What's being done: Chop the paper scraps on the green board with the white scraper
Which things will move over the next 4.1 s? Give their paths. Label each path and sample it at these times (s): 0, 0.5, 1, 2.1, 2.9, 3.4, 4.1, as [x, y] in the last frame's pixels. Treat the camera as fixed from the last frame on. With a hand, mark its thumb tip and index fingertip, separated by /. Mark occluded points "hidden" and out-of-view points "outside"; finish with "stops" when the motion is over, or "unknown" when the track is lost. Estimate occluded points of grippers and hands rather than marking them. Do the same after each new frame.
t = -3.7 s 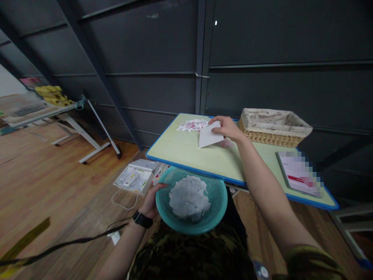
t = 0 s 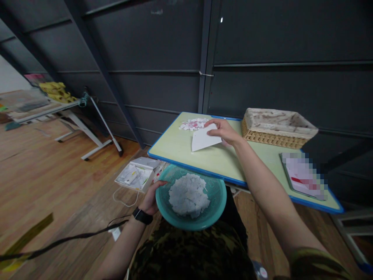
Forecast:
white scraper card: [205, 138] [202, 141] [200, 149] [186, 137] [207, 128] [209, 129] [205, 130]
teal colander with white paper scraps: [191, 197] [191, 197] [191, 197] [205, 210] stops
left hand: [168, 183]/[172, 180] [167, 183]/[172, 182] [168, 183]/[172, 181] [186, 197]/[188, 198] [187, 199]/[189, 199] [187, 201]/[188, 201] [188, 201]/[189, 202]
right hand: [208, 135]/[204, 128] [205, 137]/[200, 127] [204, 145]/[197, 137] [197, 143]/[193, 139] [214, 132]/[213, 130] [216, 132]/[216, 130] [211, 131]/[214, 130]

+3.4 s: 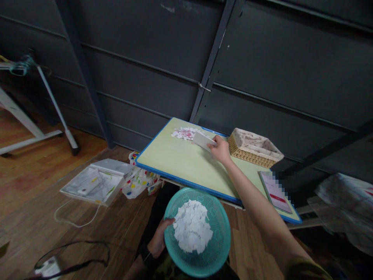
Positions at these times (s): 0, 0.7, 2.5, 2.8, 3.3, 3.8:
white scraper card: [203, 142] [200, 142] [196, 140] [196, 144] [191, 146] [160, 163]
right hand: [210, 146]/[210, 144] [206, 145]/[208, 143] [202, 143]/[205, 142] [202, 147]/[205, 146] [199, 149]/[200, 149] [171, 178]/[159, 168]

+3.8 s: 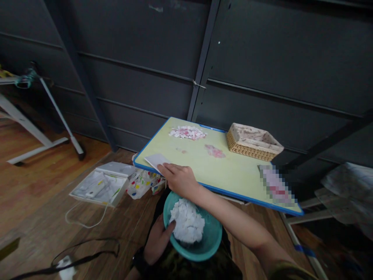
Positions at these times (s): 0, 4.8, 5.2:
white scraper card: [157, 163] [194, 137] [196, 138]
pile of white and pink paper scraps: [188, 133] [180, 136] [180, 136]
right hand: [169, 177]/[157, 168] [199, 139]/[197, 137] [200, 138]/[199, 131]

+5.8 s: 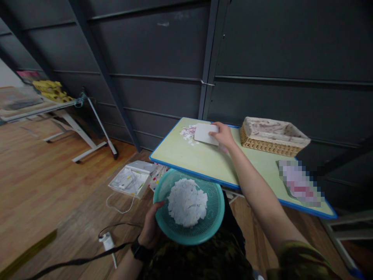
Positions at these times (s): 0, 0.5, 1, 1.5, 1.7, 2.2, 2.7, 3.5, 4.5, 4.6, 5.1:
white scraper card: [206, 134] [202, 134] [195, 136] [193, 137] [192, 137] [195, 137] [197, 137] [200, 138] [198, 138] [199, 136] [201, 136]
teal colander with white paper scraps: [189, 205] [184, 207] [176, 223] [176, 211] [177, 212] [182, 207] [183, 224] [187, 230] stops
pile of white and pink paper scraps: [190, 133] [188, 134] [196, 128] [197, 128] [197, 129] [198, 129] [198, 129] [188, 134] stops
left hand: [166, 202]/[172, 198] [162, 205]/[166, 203] [148, 223]/[148, 219] [145, 210]/[139, 212] [144, 218]/[142, 215] [148, 207]/[150, 206] [150, 210]/[153, 212] [155, 217]/[157, 219] stops
right hand: [210, 134]/[209, 126] [207, 134]/[205, 127] [201, 137]/[198, 130] [198, 140]/[196, 133] [197, 140]/[195, 134] [200, 140]/[198, 135] [202, 139]/[200, 132] [205, 137]/[202, 129] [203, 137]/[199, 129] [204, 137]/[200, 128] [205, 136]/[202, 128]

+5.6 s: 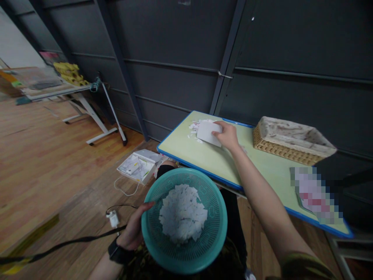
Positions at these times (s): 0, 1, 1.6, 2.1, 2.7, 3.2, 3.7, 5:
white scraper card: [209, 133] [208, 134] [206, 136] [207, 138] [211, 136] [212, 129] [215, 132] [186, 145]
teal colander with white paper scraps: [184, 219] [184, 220] [185, 219] [181, 217] [179, 215] [172, 203] [177, 212] [183, 230]
pile of white and pink paper scraps: [196, 127] [195, 127] [198, 124] [202, 125] [202, 125] [197, 129] [198, 128] [208, 127]
left hand: [158, 205]/[160, 204] [157, 205]/[163, 202] [157, 205]/[163, 203] [153, 201]/[154, 205] [149, 200]/[148, 202] [140, 197]/[140, 198] [146, 202]/[146, 204] [153, 207]/[153, 211]
right hand: [213, 133]/[211, 124] [213, 134]/[211, 126] [211, 135]/[208, 127] [211, 137]/[208, 129] [215, 136]/[212, 129] [217, 130]/[216, 122] [220, 132]/[219, 123] [195, 152]/[190, 144]

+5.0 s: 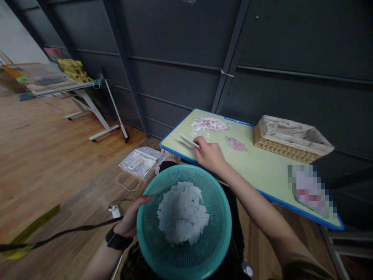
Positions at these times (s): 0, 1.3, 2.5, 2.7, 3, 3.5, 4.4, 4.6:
white scraper card: [188, 142] [216, 133] [212, 139] [209, 141] [210, 142] [211, 145] [203, 128] [202, 128]
teal colander with white paper scraps: [184, 220] [182, 210] [186, 190] [185, 190] [186, 191] [186, 191] [181, 190] [180, 191]
left hand: [157, 199]/[156, 202] [160, 197]/[165, 195] [168, 185]/[173, 180] [167, 185]/[172, 180] [165, 185]/[170, 180] [165, 183]/[170, 180] [160, 181]/[166, 180] [159, 182]/[164, 184]
right hand: [197, 148]/[192, 140] [221, 133]/[218, 130] [216, 140]/[217, 138] [215, 143]/[214, 139] [215, 144]/[216, 140] [215, 147]/[217, 142] [209, 130]/[207, 125] [207, 130]/[205, 126]

